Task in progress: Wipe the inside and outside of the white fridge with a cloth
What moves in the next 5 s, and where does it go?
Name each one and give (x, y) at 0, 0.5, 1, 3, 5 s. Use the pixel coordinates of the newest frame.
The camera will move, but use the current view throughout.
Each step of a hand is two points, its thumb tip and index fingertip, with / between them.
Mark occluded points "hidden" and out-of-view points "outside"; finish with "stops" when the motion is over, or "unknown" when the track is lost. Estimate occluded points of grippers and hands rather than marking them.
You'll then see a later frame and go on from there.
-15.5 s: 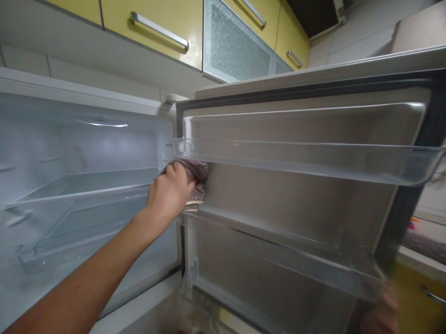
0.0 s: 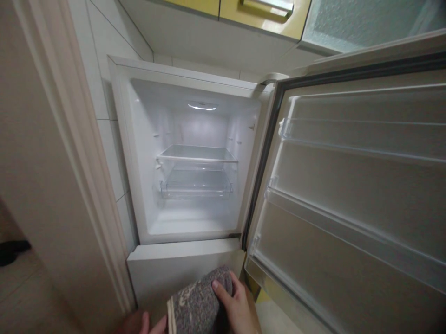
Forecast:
gray-brown cleaning cloth: hidden hidden (188, 291) (188, 216) (195, 247)
clear plastic fridge drawer: (197, 186) (197, 186) (197, 186) (197, 186) (198, 219)

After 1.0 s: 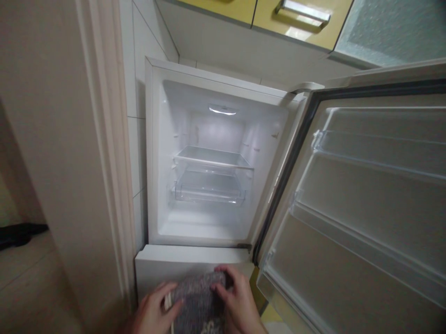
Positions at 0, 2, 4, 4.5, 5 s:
gray-brown cleaning cloth: (197, 302) (198, 219) (208, 255) (220, 187) hidden
clear plastic fridge drawer: (210, 191) (210, 191) (208, 224) (201, 221) (201, 221)
left hand: (183, 290)/(178, 282) (194, 225)/(201, 222) (198, 229)/(205, 220) (177, 246)/(189, 234) (178, 253)/(189, 236)
right hand: (216, 280)/(215, 267) (195, 226)/(197, 222) (219, 259)/(219, 258) (209, 191)/(215, 184) unknown

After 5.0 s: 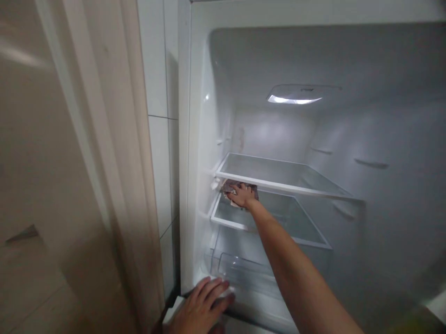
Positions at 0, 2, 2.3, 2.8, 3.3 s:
gray-brown cleaning cloth: hidden (239, 214) (287, 211) (254, 193) (231, 179)
left hand: (216, 320)/(233, 298) outside/(230, 302) outside/(228, 300) (213, 311)/(228, 303) (218, 311)/(230, 302)

